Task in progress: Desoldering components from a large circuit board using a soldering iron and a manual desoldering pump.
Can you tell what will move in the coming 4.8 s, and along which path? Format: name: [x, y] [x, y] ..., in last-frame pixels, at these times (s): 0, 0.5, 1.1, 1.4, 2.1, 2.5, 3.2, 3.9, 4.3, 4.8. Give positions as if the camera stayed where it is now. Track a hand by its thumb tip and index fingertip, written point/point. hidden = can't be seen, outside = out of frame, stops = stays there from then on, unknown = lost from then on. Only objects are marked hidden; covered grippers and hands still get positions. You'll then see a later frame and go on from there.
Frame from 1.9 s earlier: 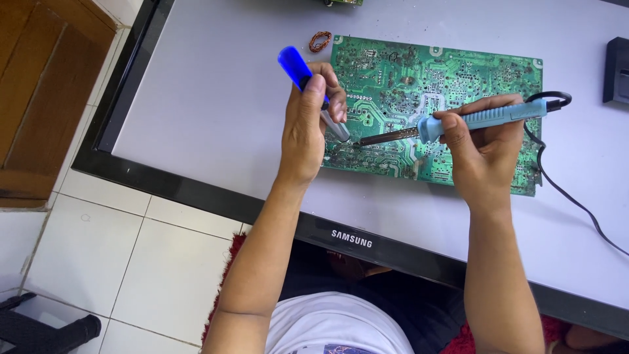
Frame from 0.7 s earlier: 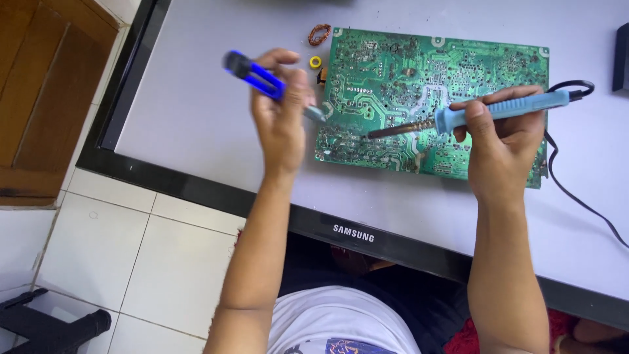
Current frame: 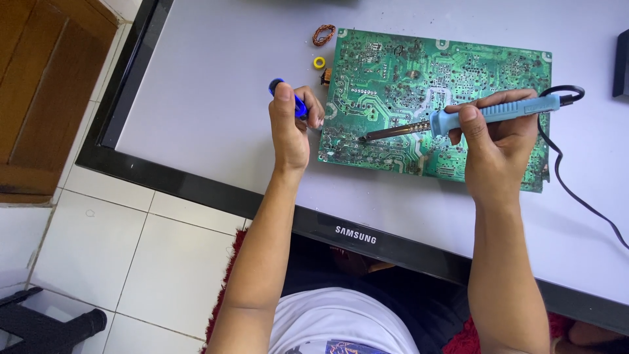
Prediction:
light blue soldering iron: [462, 119] [446, 121] [417, 102] [435, 96] [447, 104] [442, 96] [444, 96] [440, 98] [437, 105] [437, 107]
blue and silver desoldering pump: [299, 108] [300, 103] [295, 102] [297, 92] [306, 103] [308, 113] [311, 113] [306, 113] [267, 108] [297, 98]
left hand: [286, 87]/[313, 126] [301, 89]/[324, 109] [299, 83]/[314, 96] [305, 77]/[317, 80] [308, 72]/[330, 84] [316, 78]/[343, 89] [315, 77]/[332, 87] [289, 65]/[342, 88] [218, 79]/[276, 116] [299, 76]/[309, 89]
right hand: [468, 104]/[487, 105] [432, 127]/[446, 110] [392, 106]/[398, 102] [410, 95]/[442, 88] [430, 100]/[457, 90] [428, 97]/[449, 82] [430, 93]/[452, 79] [424, 96]/[445, 82] [420, 105]/[440, 89] [423, 108]/[440, 90]

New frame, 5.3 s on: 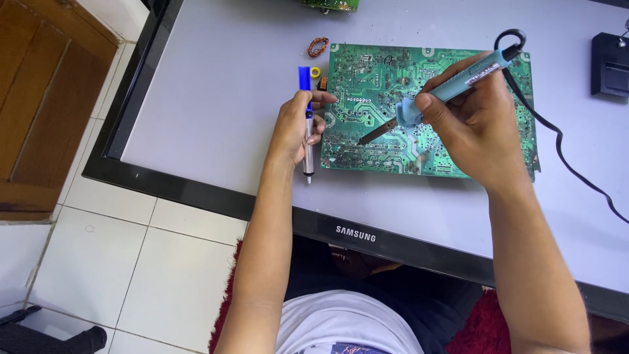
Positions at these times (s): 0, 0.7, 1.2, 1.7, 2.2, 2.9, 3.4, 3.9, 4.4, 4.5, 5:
light blue soldering iron: [436, 97] [434, 95] [436, 95] [434, 94] [434, 93] [433, 97] [422, 109] [417, 113] [419, 114] [421, 112] [422, 122]
blue and silver desoldering pump: [308, 125] [310, 129] [310, 135] [310, 140] [311, 140] [310, 140] [311, 140] [311, 140] [311, 139] [311, 139] [286, 130]
left hand: [308, 98]/[334, 102] [305, 83]/[341, 95] [316, 98]/[341, 96] [321, 111]/[340, 96] [321, 109]/[340, 95] [321, 110]/[340, 96] [321, 109]/[339, 96] [320, 109]/[339, 96] [321, 110]/[340, 97] [320, 109]/[340, 96] [279, 99]/[293, 84]
right hand: [419, 98]/[437, 83] [416, 96]/[436, 82] [419, 96]/[435, 82] [417, 95]/[435, 80] [419, 94]/[435, 80] [416, 98]/[433, 84] [407, 118]/[407, 122] [397, 119]/[407, 111] [402, 123]/[411, 105] [402, 116]/[409, 108] [404, 127]/[419, 112]

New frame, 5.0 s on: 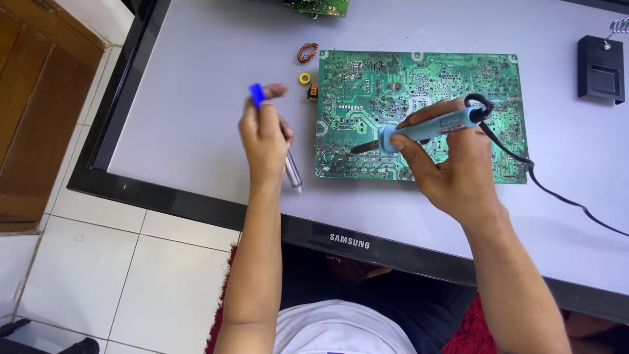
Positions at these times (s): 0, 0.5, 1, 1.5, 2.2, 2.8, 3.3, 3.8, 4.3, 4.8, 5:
light blue soldering iron: [415, 133] [422, 133] [427, 130] [436, 129] [443, 135] [441, 163] [446, 158] [475, 163] [492, 153] [459, 148] [453, 146]
blue and silver desoldering pump: [278, 140] [299, 134] [302, 133] [285, 125] [305, 111] [313, 121] [323, 119] [333, 118] [318, 109] [289, 127] [301, 126]
left hand: [270, 108]/[284, 93] [297, 115]/[322, 125] [304, 125]/[319, 120] [279, 115]/[298, 122] [291, 102]/[317, 104] [302, 111]/[326, 113] [314, 111]/[338, 113] [331, 111]/[349, 119] [337, 109]/[339, 98] [270, 114]/[300, 137] [296, 114]/[315, 136]
right hand: [396, 138]/[412, 122] [406, 136]/[419, 123] [412, 133]/[428, 118] [420, 135]/[435, 119] [423, 136]/[446, 126] [426, 171]/[438, 172] [433, 166]/[449, 165] [465, 174]/[477, 164] [491, 157]/[507, 149] [455, 142]/[466, 138] [448, 138]/[461, 132]

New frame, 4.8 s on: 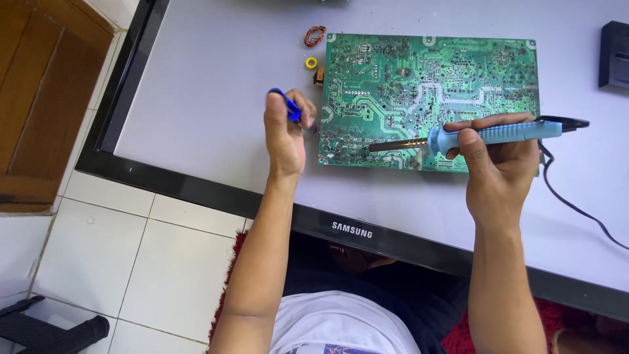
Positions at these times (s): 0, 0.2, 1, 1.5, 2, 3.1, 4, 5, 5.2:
light blue soldering iron: [470, 137] [463, 134] [457, 124] [461, 115] [449, 127] [459, 127] [452, 145] [463, 143] [462, 143]
blue and silver desoldering pump: [294, 112] [306, 111] [287, 99] [309, 120] stops
left hand: [275, 98]/[304, 123] [301, 98]/[321, 122] [278, 67]/[293, 85] [306, 85]/[330, 97] [306, 87]/[333, 89] stops
right hand: [465, 129]/[478, 126] [458, 125]/[473, 119] [442, 116]/[470, 115] [459, 99]/[481, 99] [437, 122]/[458, 114] [458, 118]/[470, 115] [448, 166]/[461, 170] [470, 132]/[476, 132] [468, 131]/[474, 134]

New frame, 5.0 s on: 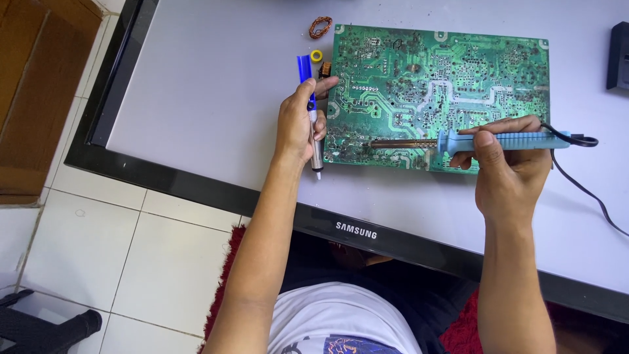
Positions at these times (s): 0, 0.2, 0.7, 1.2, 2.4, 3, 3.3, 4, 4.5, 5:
light blue soldering iron: [474, 143] [473, 143] [457, 153] [439, 128] [419, 119] [449, 103] [468, 106] [487, 104] [475, 108] [467, 100]
blue and silver desoldering pump: [312, 118] [312, 118] [311, 118] [311, 116] [311, 117] [312, 117] [312, 117] [298, 117] [297, 120] [295, 125]
left hand: [311, 82]/[335, 81] [311, 81]/[336, 80] [310, 82]/[334, 81] [311, 81]/[335, 79] [311, 82]/[334, 80] [312, 82]/[335, 80] [311, 81]/[334, 80] [290, 71]/[318, 80] [273, 66]/[309, 101] [271, 64]/[301, 121]
right hand: [482, 132]/[488, 132] [481, 131]/[485, 133] [439, 149]/[464, 141] [415, 118]/[427, 126] [396, 120]/[404, 118] [428, 100]/[439, 98] [462, 92]/[474, 89] [486, 84]/[502, 95] [478, 77]/[494, 96] [463, 66]/[480, 87]

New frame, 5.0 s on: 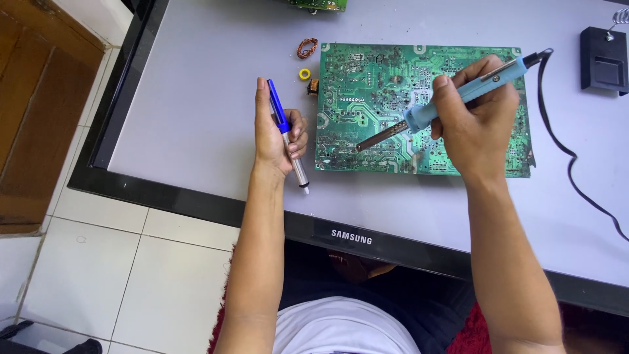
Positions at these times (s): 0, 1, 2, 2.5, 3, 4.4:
light blue soldering iron: [444, 104] [445, 104] [449, 108] [440, 111] [446, 115] [416, 123]
blue and silver desoldering pump: [287, 137] [300, 146] [281, 136] [296, 137] [301, 126] [303, 136]
left hand: [261, 82]/[292, 133] [306, 116]/[326, 108] [264, 98]/[296, 92] [297, 124]/[318, 143] [313, 119]/[329, 113] [304, 95]/[325, 90]
right hand: [437, 74]/[455, 92] [441, 97]/[465, 89] [442, 101]/[472, 91] [431, 105]/[460, 94] [437, 109]/[468, 98] [393, 122]/[426, 115]

